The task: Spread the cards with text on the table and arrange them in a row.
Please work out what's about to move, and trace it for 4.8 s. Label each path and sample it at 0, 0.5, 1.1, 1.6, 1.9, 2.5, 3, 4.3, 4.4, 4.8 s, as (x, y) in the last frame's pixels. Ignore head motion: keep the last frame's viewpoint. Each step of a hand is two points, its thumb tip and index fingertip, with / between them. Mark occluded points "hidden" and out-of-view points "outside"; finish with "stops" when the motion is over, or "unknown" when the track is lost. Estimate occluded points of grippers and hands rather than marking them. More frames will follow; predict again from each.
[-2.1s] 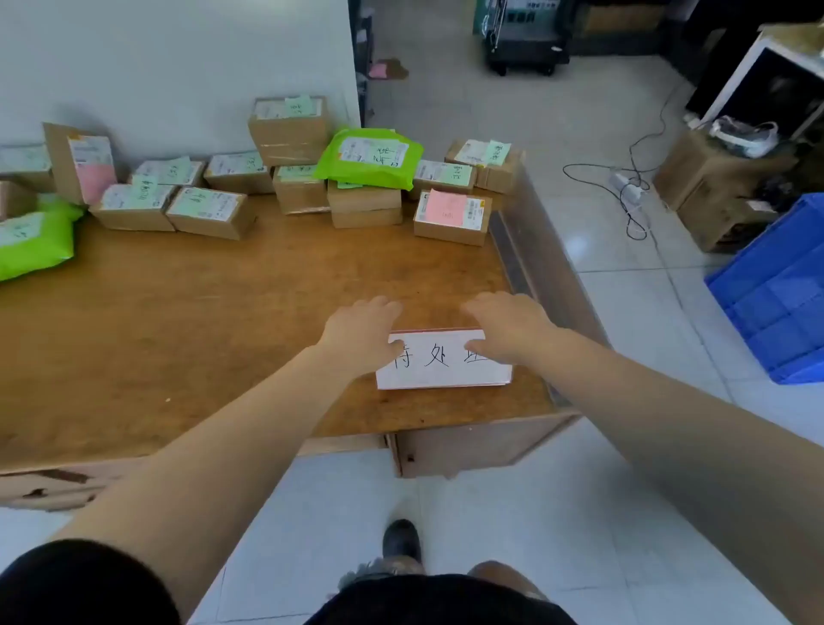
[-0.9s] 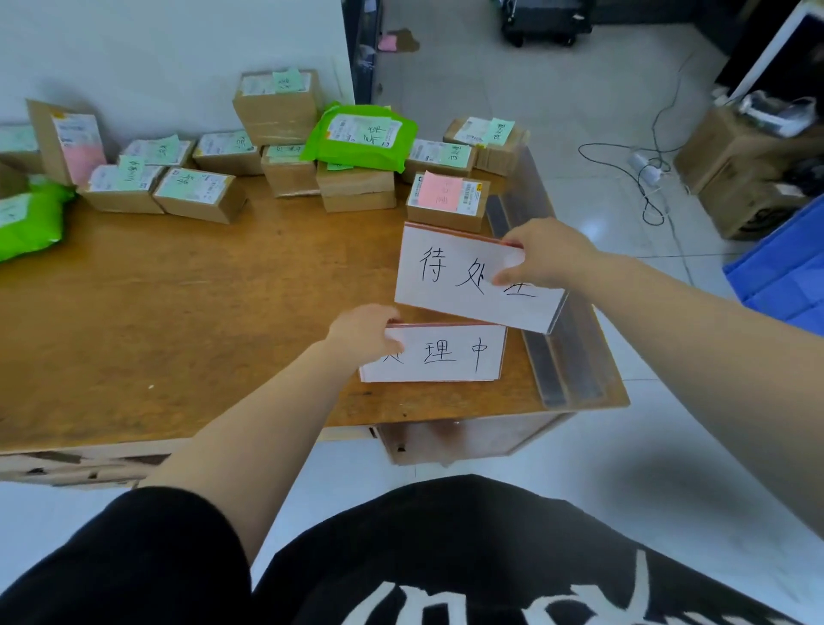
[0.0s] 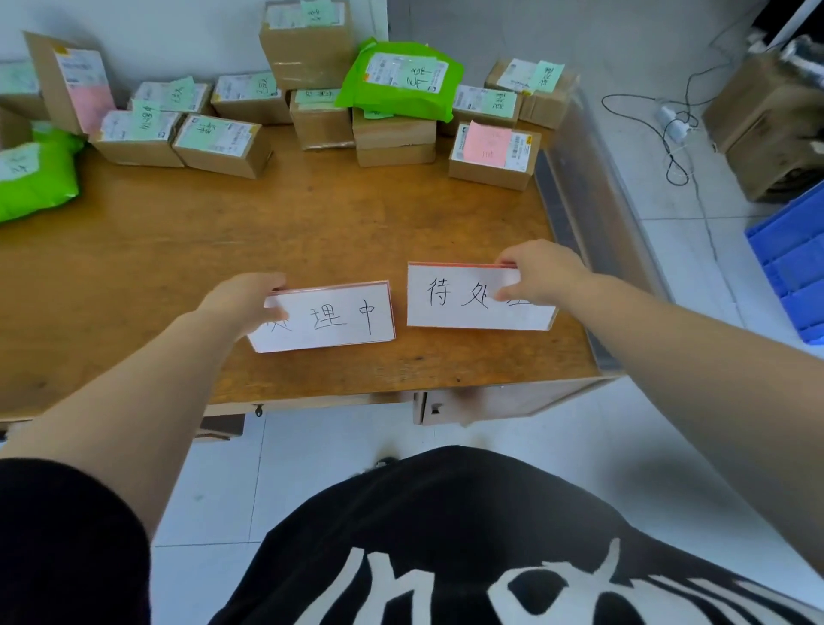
white folded card reading 待处理: (482, 296) (496, 323) (475, 323) stops
white folded card reading 处理中: (323, 317) (319, 318) (314, 317) (306, 317) (305, 313) (368, 253) (327, 272) (288, 332) (288, 331) (279, 332)
white folded card reading 已完成: hidden hidden hidden hidden (309, 347) (314, 322) (226, 328) (88, 342) (83, 342) (64, 345)
left hand: (282, 312)/(279, 296) (354, 303)/(347, 276) (335, 306)/(329, 271) (250, 314)/(245, 281) (242, 307)/(237, 274) (295, 305)/(294, 290) (207, 311)/(214, 288) (56, 325)/(73, 301) (56, 327)/(70, 303) (2, 345)/(5, 307)
right hand: (490, 293)/(493, 268) (510, 317)/(513, 294) (454, 315)/(456, 261) (303, 310)/(307, 292) (307, 288)/(303, 281) (362, 233)/(361, 212) (324, 254)/(323, 239) (292, 312)/(295, 302) (287, 314)/(291, 294) (88, 332)/(99, 291)

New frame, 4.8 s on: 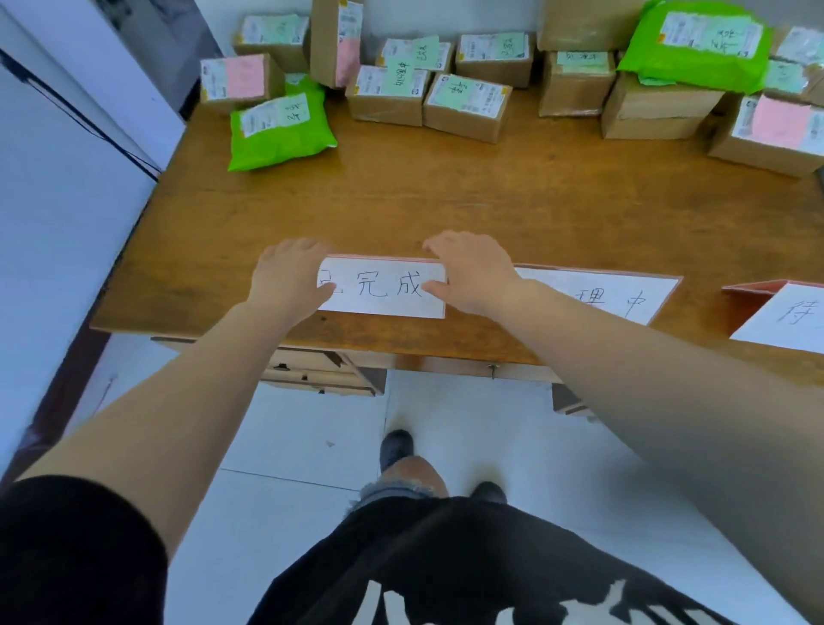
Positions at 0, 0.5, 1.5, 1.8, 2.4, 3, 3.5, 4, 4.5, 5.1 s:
white folded card reading 已完成: (373, 286) (363, 282) (382, 238) (419, 208) (359, 218) (290, 232) (310, 265) (329, 281) stops
white folded card reading 异常: hidden hidden (385, 297) (388, 291) (254, 274) (162, 267) (118, 261) (117, 268) (110, 264) (108, 271)
left hand: (332, 278)/(331, 245) (309, 262)/(314, 235) (325, 262)/(322, 241) (362, 269)/(365, 248) (221, 256)/(227, 245) (207, 260)/(210, 249) (172, 253)/(176, 237) (199, 258)/(212, 237) (195, 262)/(207, 240) (362, 234)/(363, 207)
right hand: (422, 277)/(422, 238) (367, 273)/(376, 260) (383, 227)/(396, 209) (422, 196)/(443, 187) (364, 207)/(380, 196) (307, 223)/(323, 209) (323, 251)/(334, 239) (338, 267)/(348, 255) (333, 269)/(346, 260) (423, 241)/(442, 205)

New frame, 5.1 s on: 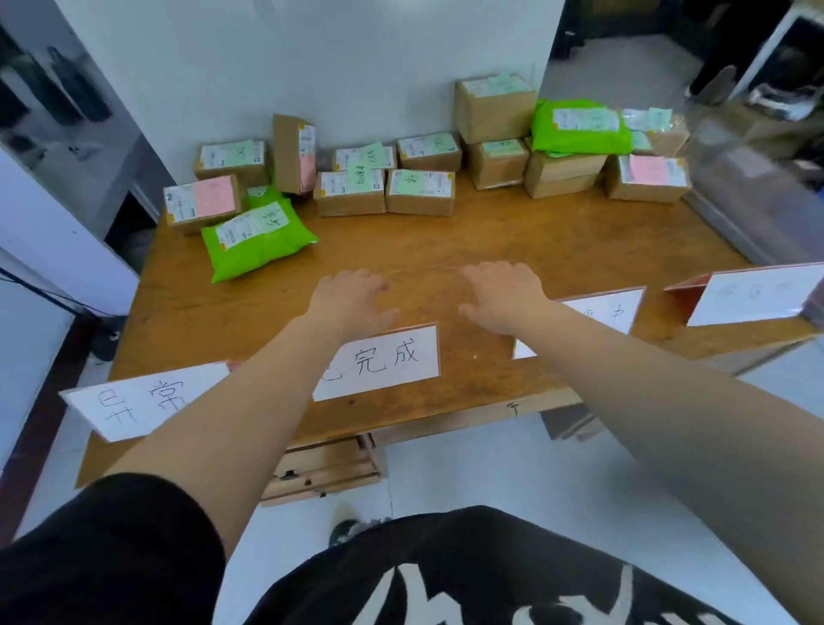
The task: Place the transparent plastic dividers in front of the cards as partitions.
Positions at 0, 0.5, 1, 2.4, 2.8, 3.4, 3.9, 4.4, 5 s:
transparent plastic divider with dark base strips: (762, 206) (762, 206) (762, 206) (801, 228) (818, 231) outside outside outside outside
left hand: (400, 306)/(388, 283) (616, 235)/(603, 201) (796, 209)/(787, 179) (819, 214)/(790, 220) outside/(809, 220) outside/(811, 224) outside/(814, 228) outside outside
right hand: (456, 299)/(459, 267) (732, 245)/(739, 226) outside outside/(793, 213) outside/(808, 217) outside/(814, 222) outside outside outside

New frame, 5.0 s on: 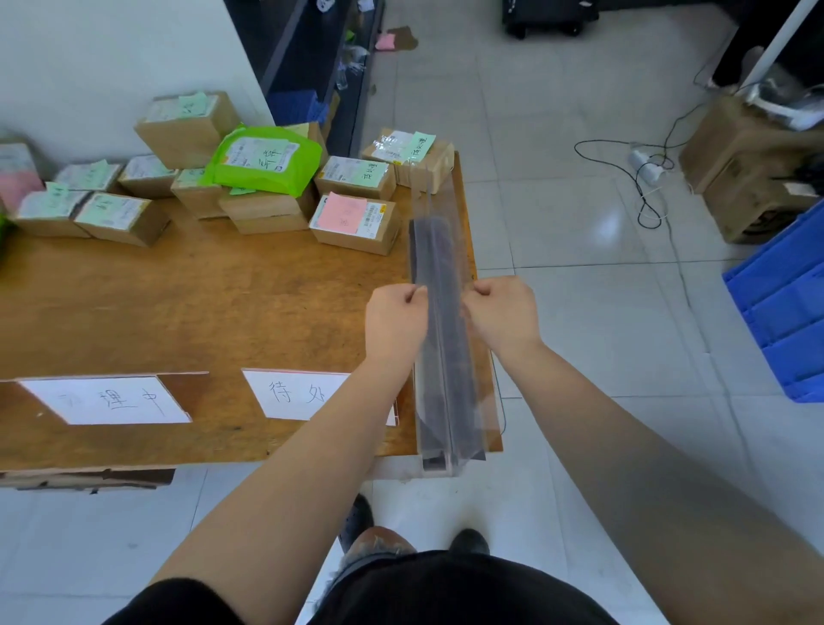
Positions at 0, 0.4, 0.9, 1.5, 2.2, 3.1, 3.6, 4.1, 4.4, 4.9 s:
transparent plastic divider with dark base strips: (445, 322) (428, 251) (281, 199) (135, 285) (177, 357) (234, 331) (230, 347) (225, 352) (234, 346) (235, 343)
left hand: (418, 287)/(421, 316) (400, 216)/(404, 256) (272, 185)/(285, 157) (87, 265)/(95, 249) (132, 329)/(156, 320) (206, 338)/(216, 315) (200, 353)/(211, 336) (185, 360)/(201, 339) (189, 356)/(206, 333) (195, 342)/(205, 321)
right hand: (475, 297)/(475, 318) (448, 209)/(470, 233) (266, 162)/(255, 158) (77, 247)/(114, 237) (127, 312)/(139, 311) (208, 319)/(211, 317) (202, 344)/(218, 297) (207, 341)/(216, 311) (211, 335)/(226, 299) (196, 328)/(223, 296)

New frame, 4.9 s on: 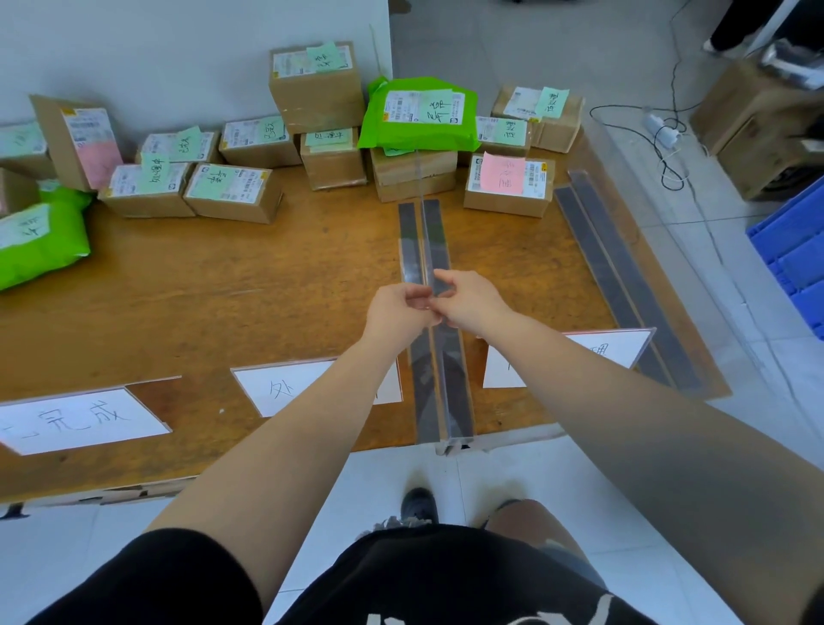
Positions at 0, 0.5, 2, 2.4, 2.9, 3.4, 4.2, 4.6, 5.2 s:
transparent plastic divider with dark base strips: (628, 277) (628, 277) (626, 299) (627, 303) (641, 300) (671, 297) (765, 193) (788, 141) (208, 512)
left hand: (442, 313)/(431, 292) (550, 259)/(554, 216) (697, 285)/(660, 273) (695, 288)/(664, 286) (680, 286)/(698, 307) (697, 260)/(708, 290) outside outside outside/(243, 542)
right hand: (426, 299)/(434, 265) (593, 252)/(585, 234) (699, 289)/(665, 284) (703, 294)/(676, 291) (719, 296)/(708, 320) (760, 271)/(795, 286) outside outside (151, 620)/(134, 606)

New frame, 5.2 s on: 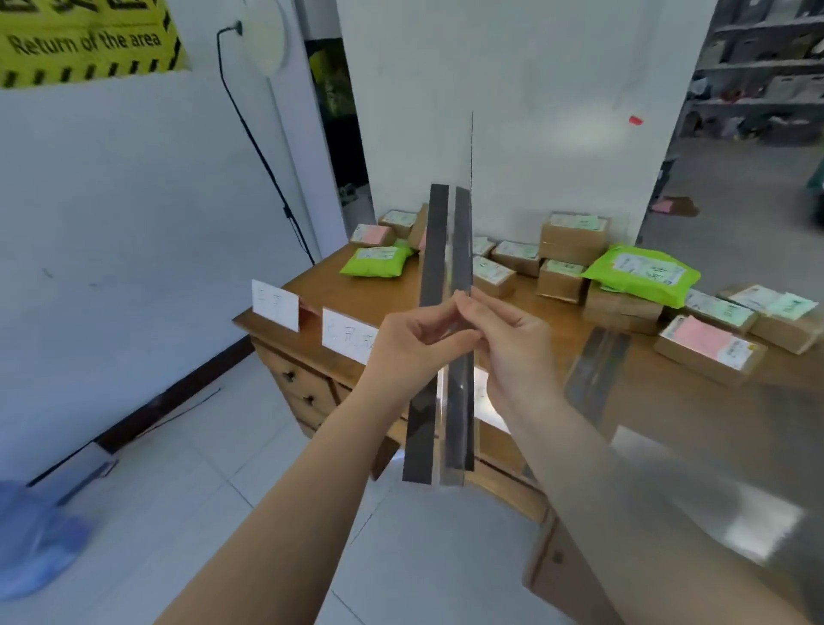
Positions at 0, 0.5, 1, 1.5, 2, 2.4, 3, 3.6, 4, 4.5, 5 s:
transparent plastic divider with dark base strips: (447, 329) (385, 331) (410, 323) (419, 347) (437, 352) (438, 352) (442, 338) stops
transparent plastic divider with dark base strips: (796, 445) (796, 445) (796, 445) (796, 445) (796, 445) (796, 445) (796, 445) (796, 445) (796, 445) (810, 522) (806, 529)
left hand: (475, 334)/(480, 300) (376, 314)/(383, 290) (400, 285)/(403, 266) (401, 304)/(412, 291) (411, 325)/(426, 313) (417, 322)/(428, 315) (424, 308)/(438, 295) (602, 363)/(623, 349) (752, 438)/(776, 415) outside outside
right hand: (456, 300)/(462, 288) (367, 294)/(369, 285) (397, 273)/(398, 269) (404, 294)/(405, 291) (416, 319)/(433, 314) (419, 320)/(429, 315) (433, 307)/(441, 307) (644, 371)/(658, 372) outside outside outside

